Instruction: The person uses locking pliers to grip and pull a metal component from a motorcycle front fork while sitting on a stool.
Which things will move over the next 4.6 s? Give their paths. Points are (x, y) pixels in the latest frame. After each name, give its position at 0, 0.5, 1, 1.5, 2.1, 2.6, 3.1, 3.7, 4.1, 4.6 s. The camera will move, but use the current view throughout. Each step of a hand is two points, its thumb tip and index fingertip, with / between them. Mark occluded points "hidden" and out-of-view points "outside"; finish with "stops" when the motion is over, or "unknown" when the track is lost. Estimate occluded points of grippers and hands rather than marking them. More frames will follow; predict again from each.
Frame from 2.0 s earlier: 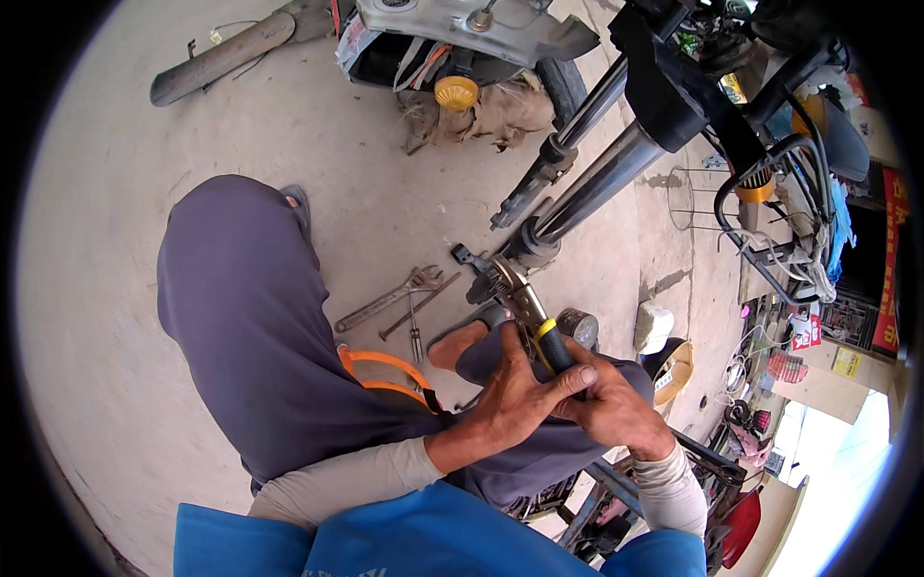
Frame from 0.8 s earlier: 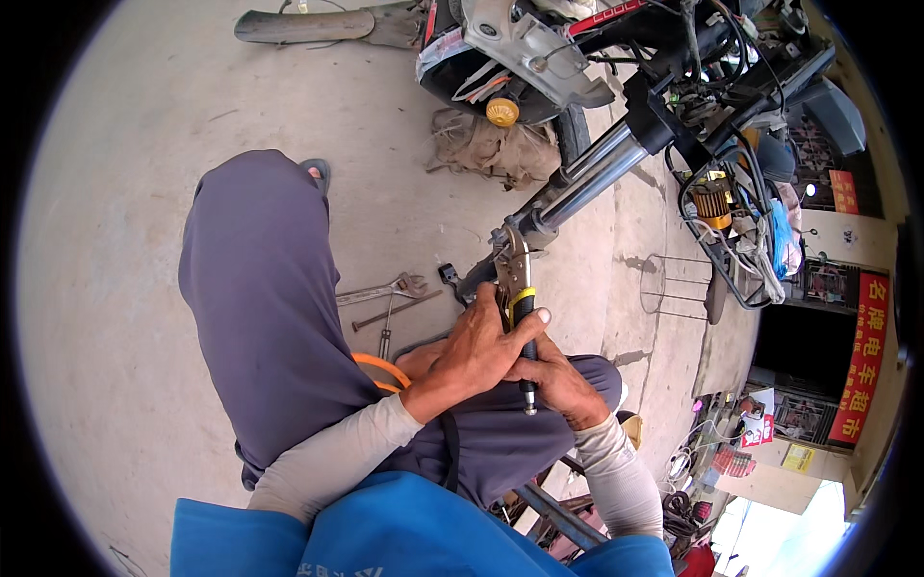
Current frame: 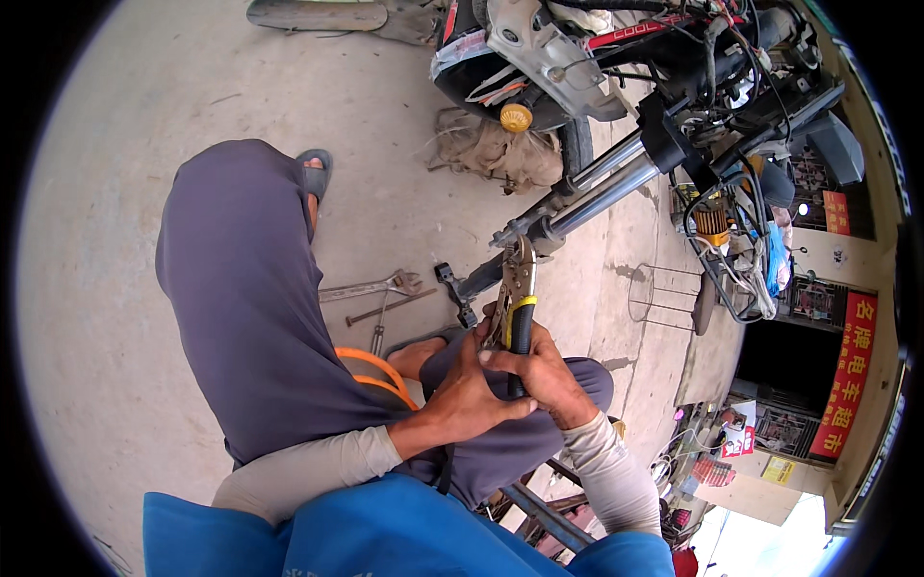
locking pliers with black and yellow handle: (518, 303) (516, 303) (518, 307) (516, 306) (515, 310) (517, 313) (512, 310) (509, 314) (517, 346) (507, 347)
left hand: (528, 405)/(485, 326) (522, 406)/(490, 336) (494, 374)/(464, 323) (541, 340)/(504, 320) (535, 342)/(511, 310) (533, 344)/(511, 312) (530, 343)/(510, 297) (532, 353)/(503, 313) (510, 357)/(489, 345) (486, 272)/(486, 249)
right hand: (483, 353)/(481, 324) (480, 361)/(472, 329) (486, 360)/(479, 327) (489, 370)/(482, 344) (489, 373)/(489, 335) (488, 369)/(492, 327) (485, 364)/(487, 321) (486, 372)/(483, 339) (493, 397)/(484, 373) (483, 401)/(469, 354)

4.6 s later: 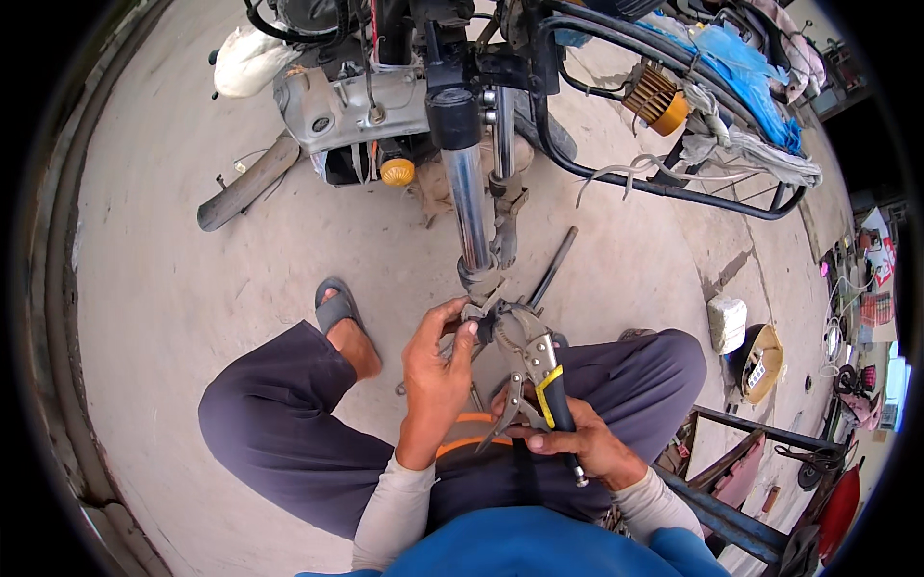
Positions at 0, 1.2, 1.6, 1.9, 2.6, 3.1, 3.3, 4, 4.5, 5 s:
locking pliers with black and yellow handle: (540, 378) (478, 397) (449, 405) (447, 408) (457, 390) (460, 376) (469, 374) (448, 367) (457, 361) (477, 360)
left hand: (474, 325)/(465, 302) (397, 327)/(394, 316) (429, 404)/(418, 383) (453, 424)/(432, 402) (455, 427)/(432, 395) (447, 411)/(432, 381) (459, 410)/(437, 379) (415, 363)/(426, 385) (432, 356)/(430, 377) (458, 350)/(480, 367)
right hand: (528, 445)/(507, 401) (462, 443)/(442, 414) (451, 467)/(426, 426) (462, 478)/(425, 425) (486, 434)/(429, 417) (484, 415)/(440, 394) (489, 411)/(458, 398) (458, 404)/(435, 393) (467, 393)/(447, 382) (497, 381)/(460, 401)

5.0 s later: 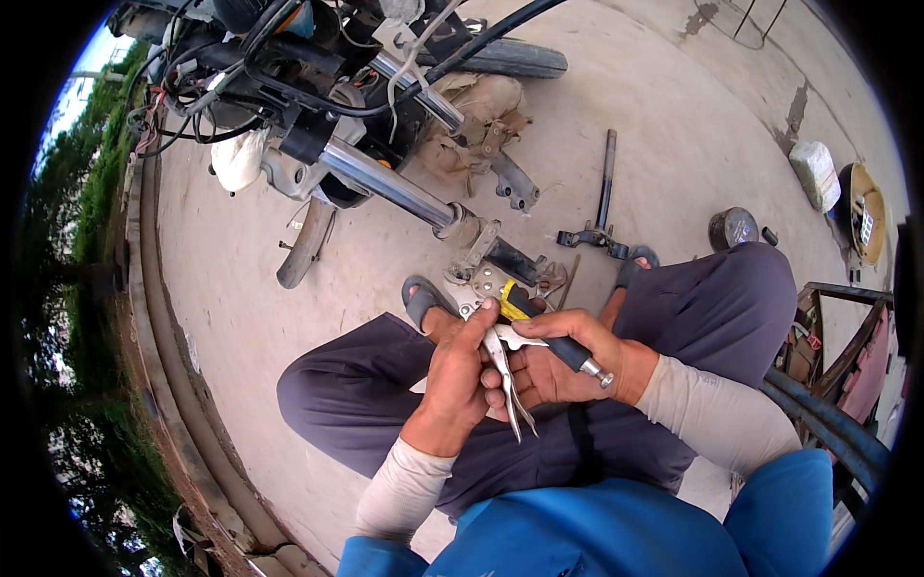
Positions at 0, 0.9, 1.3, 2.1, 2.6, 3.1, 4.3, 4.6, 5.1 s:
locking pliers with black and yellow handle: (502, 309) (484, 316) (485, 317) (482, 317) (504, 376) (519, 345) (518, 302) (530, 296) (525, 286)
left hand: (487, 304)/(523, 313) (481, 307)/(502, 323) (483, 307)/(505, 322) (477, 309)/(490, 305) (521, 381)/(519, 354) (531, 332)/(533, 290) (494, 280)/(523, 250) (518, 277)/(538, 242) (525, 266)/(550, 242)
right hand: (519, 324)/(486, 354) (481, 354)/(459, 348) (480, 358)/(464, 350) (479, 363)/(464, 360) (538, 429)/(514, 382) (548, 391)/(534, 283) (569, 350)/(543, 239) (584, 339)/(546, 249) (580, 330)/(548, 248)

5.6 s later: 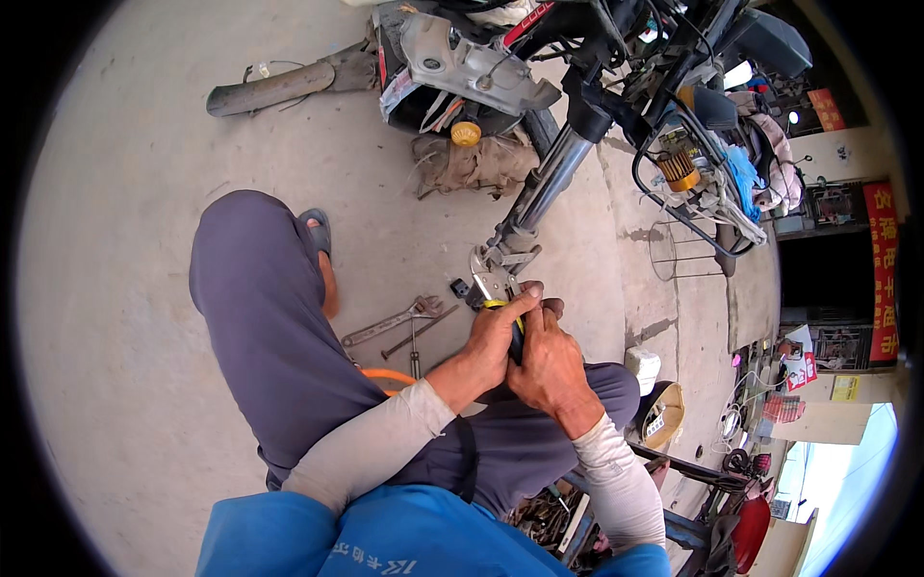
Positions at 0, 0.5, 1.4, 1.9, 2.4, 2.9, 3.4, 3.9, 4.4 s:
locking pliers with black and yellow handle: (500, 299) (504, 301) (507, 300) (523, 316) (527, 331) (513, 331) (495, 324) (487, 317) (468, 331)
left hand: (533, 293)/(543, 293) (539, 291)/(539, 295) (542, 300)/(549, 300) (539, 319)/(545, 329) (539, 334)/(543, 331) (532, 345)/(534, 349) (519, 336)/(513, 337) (514, 338)/(519, 341) (488, 369)/(490, 351)
right hand: (511, 358)/(533, 302) (517, 358)/(537, 304) (526, 357)/(539, 311) (538, 356)/(552, 311) (539, 367)/(548, 317) (526, 357)/(537, 347) (539, 336)/(528, 364) (525, 377)/(530, 355) (562, 360)/(565, 345)

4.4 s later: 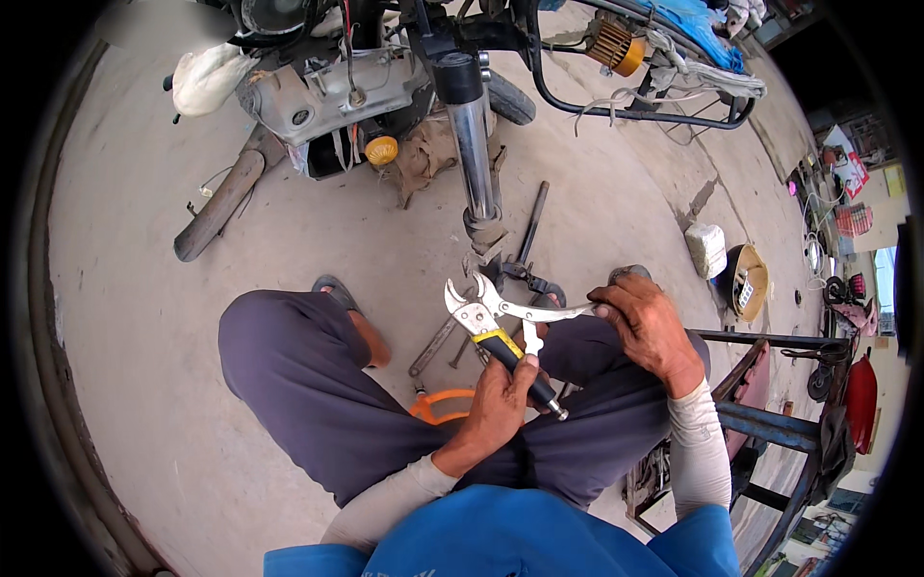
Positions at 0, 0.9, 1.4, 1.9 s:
locking pliers with black and yellow handle: (497, 330) (519, 364) (521, 386) (489, 375)
left hand: (532, 358)/(531, 334) (460, 237)/(439, 191) (525, 194)/(509, 221) (529, 182)/(512, 212)
right hand: (605, 312)/(601, 295) (509, 410)/(488, 355) (531, 415)/(489, 364) (476, 389)/(453, 361)

